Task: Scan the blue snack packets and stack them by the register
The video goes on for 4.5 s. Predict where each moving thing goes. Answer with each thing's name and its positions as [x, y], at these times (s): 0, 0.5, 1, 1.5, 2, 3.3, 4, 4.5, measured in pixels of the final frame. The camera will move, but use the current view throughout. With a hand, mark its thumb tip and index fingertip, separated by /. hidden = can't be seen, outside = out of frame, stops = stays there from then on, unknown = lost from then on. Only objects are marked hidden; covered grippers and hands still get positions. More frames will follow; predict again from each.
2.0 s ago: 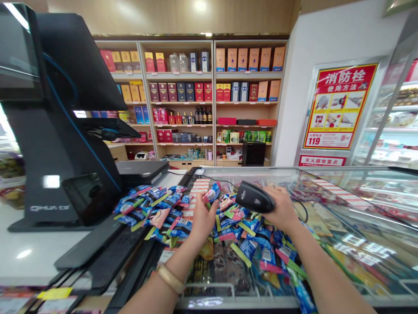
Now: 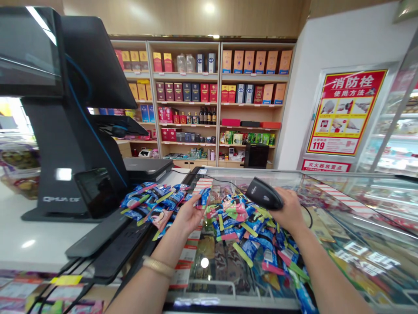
black handheld barcode scanner: [265, 194] [254, 205] [253, 206] [272, 189] [270, 191] [263, 197] [254, 205] [262, 197]
blue snack packet with pink ends: [204, 197] [208, 197] [211, 197] [241, 211] hidden hidden hidden hidden
blue snack packet with green ends: hidden hidden hidden [175, 232] [175, 232] [204, 204] [206, 205] [244, 247]
left hand: [202, 195]/[201, 192] [213, 201]/[208, 194] [214, 203]/[210, 195] [235, 211]/[247, 206] [221, 217]/[226, 200] [200, 197]/[205, 200] [202, 197]/[208, 202] [250, 273]/[244, 247]
right hand: [265, 202]/[264, 192] [259, 211]/[255, 206] [258, 212]/[254, 207] [273, 198]/[273, 193] [272, 199]/[273, 195] [265, 204]/[264, 198] [260, 211]/[256, 207] [263, 204]/[263, 200]

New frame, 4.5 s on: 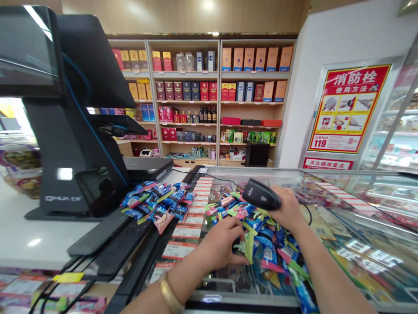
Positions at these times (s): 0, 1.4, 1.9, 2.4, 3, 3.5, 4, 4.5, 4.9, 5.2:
black handheld barcode scanner: [262, 195] [259, 198] [252, 202] [254, 200] [260, 196] [259, 197] [260, 197] [253, 205] [253, 204] [257, 199]
blue snack packet with green ends: [243, 245] [233, 257] stops
blue snack packet: hidden [175, 185] [213, 193] [216, 195] hidden hidden hidden hidden hidden hidden
blue snack packet with pink ends: hidden hidden hidden hidden hidden hidden [194, 192] [211, 204] [215, 204] [232, 228]
left hand: [250, 270]/[243, 245] [182, 192]/[176, 176] [211, 204]/[211, 200] [214, 207]/[211, 203] [216, 211]/[217, 210] [179, 203]/[173, 194] [195, 197]/[192, 183] [209, 211]/[216, 192] [215, 215]/[218, 194] [232, 246]/[237, 220]
right hand: [263, 202]/[263, 198] [263, 205]/[260, 200] [259, 209]/[253, 202] [261, 208]/[256, 202] [264, 203]/[261, 197] [263, 205]/[260, 197] [264, 204]/[260, 197] [258, 211]/[254, 206] [260, 210]/[255, 205] [263, 207]/[257, 198]

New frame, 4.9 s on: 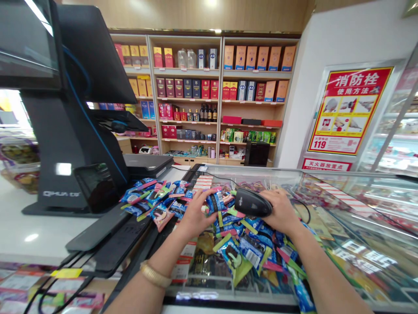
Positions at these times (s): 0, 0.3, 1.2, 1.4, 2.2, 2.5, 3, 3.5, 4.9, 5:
black handheld barcode scanner: [253, 203] [257, 198] [257, 198] [258, 197] [252, 204] [250, 207] [258, 197] [259, 197] [256, 199] [255, 201]
blue snack packet with pink ends: [215, 202] [232, 226] [230, 234] stops
blue snack packet with pink ends: hidden hidden hidden [193, 211] [213, 203] [214, 203] [236, 218] [245, 227] stops
left hand: [214, 213]/[219, 193] [231, 244]/[236, 218] [187, 213]/[181, 205] [196, 214]/[193, 200] [211, 211]/[214, 192] [213, 212]/[216, 192] [240, 233]/[232, 206] [199, 204]/[197, 186] stops
right hand: [260, 209]/[255, 204] [263, 206]/[257, 197] [263, 205]/[257, 196] [264, 206]/[257, 195] [259, 210]/[253, 204] [257, 211]/[252, 207] [265, 205]/[258, 194] [265, 205]/[259, 195] [264, 207]/[257, 199] [262, 208]/[256, 202]

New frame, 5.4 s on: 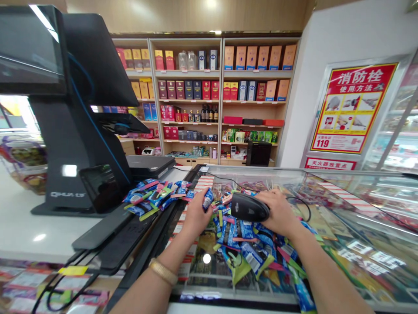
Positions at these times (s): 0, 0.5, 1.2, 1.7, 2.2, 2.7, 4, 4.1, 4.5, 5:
black handheld barcode scanner: [250, 208] [253, 202] [261, 197] [259, 199] [259, 200] [251, 209] [261, 197] [260, 197] [258, 198] [256, 199]
blue and pink snack packet: hidden hidden hidden hidden [190, 186] [206, 202] hidden hidden hidden hidden
left hand: [209, 205]/[210, 188] [208, 205]/[210, 190] [206, 197]/[209, 190] [181, 195]/[187, 192] [183, 180]/[186, 181] [209, 190]/[208, 192] [193, 183]/[190, 178] [192, 182]/[187, 181] [198, 196]/[199, 192] [196, 205]/[195, 194]
right hand: [258, 213]/[251, 207] [261, 209]/[254, 203] [266, 204]/[262, 197] [265, 205]/[261, 199] [265, 207]/[258, 200] [257, 213]/[254, 212] [266, 203]/[261, 196] [265, 204]/[259, 195] [264, 205]/[260, 198] [264, 206]/[258, 199]

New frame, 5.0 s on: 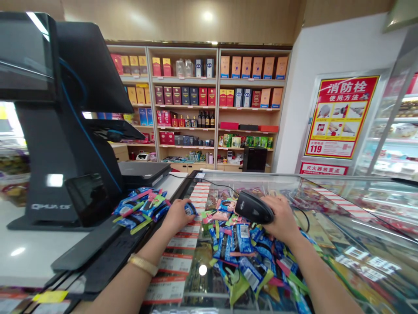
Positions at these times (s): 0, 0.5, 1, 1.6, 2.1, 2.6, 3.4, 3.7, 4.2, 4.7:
black handheld barcode scanner: [254, 208] [255, 209] [247, 220] [252, 213] [265, 199] [265, 201] [253, 212] [249, 216] [261, 202] [266, 198]
blue snack packet with pink ends: [190, 208] [194, 204] [202, 205] [207, 202] [229, 208] [224, 216] [224, 216] hidden hidden hidden
blue snack packet with pink ends: hidden hidden [170, 227] [170, 227] [170, 227] [183, 227] [200, 204] [205, 209] [215, 204] [231, 210]
left hand: [192, 215]/[191, 202] [196, 212]/[196, 198] [203, 214]/[206, 197] [213, 213]/[209, 194] [233, 222]/[234, 201] [181, 240]/[189, 208] [206, 210]/[204, 190] [211, 214]/[209, 193] [221, 208]/[215, 193] [230, 206]/[229, 191]
right hand: [262, 216]/[255, 208] [262, 216]/[254, 207] [256, 224]/[248, 217] [260, 218]/[253, 210] [268, 208]/[265, 200] [267, 209]/[265, 200] [260, 219]/[253, 212] [258, 221]/[251, 217] [266, 210]/[262, 201] [269, 207]/[268, 200]

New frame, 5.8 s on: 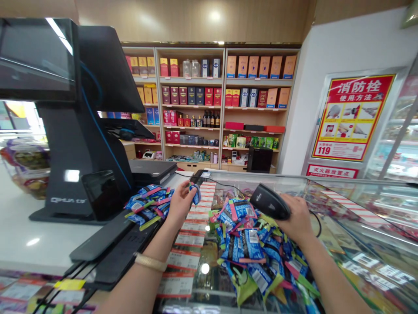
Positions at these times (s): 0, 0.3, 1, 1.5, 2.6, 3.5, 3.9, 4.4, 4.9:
black handheld barcode scanner: [270, 201] [264, 209] [258, 215] [272, 201] [268, 203] [264, 205] [265, 205] [264, 207] [261, 209]
blue snack packet with green and pink ends: [195, 193] [203, 196] [215, 206] [244, 211] [246, 228] stops
blue snack packet with pink ends: hidden hidden hidden hidden hidden [158, 194] [195, 183] [220, 200] [219, 199]
left hand: [196, 188]/[191, 181] [200, 187]/[205, 191] [215, 196]/[220, 199] [246, 227]/[259, 222] [162, 186]/[150, 183] [159, 195]/[157, 188] [197, 182]/[196, 184] [221, 206]/[220, 194] [222, 208]/[219, 192]
right hand: [273, 211]/[271, 200] [271, 216]/[264, 208] [266, 221]/[261, 217] [275, 211]/[272, 201] [271, 211]/[269, 203] [269, 213]/[266, 204] [270, 213]/[266, 204] [270, 215]/[264, 205] [268, 218]/[262, 210]

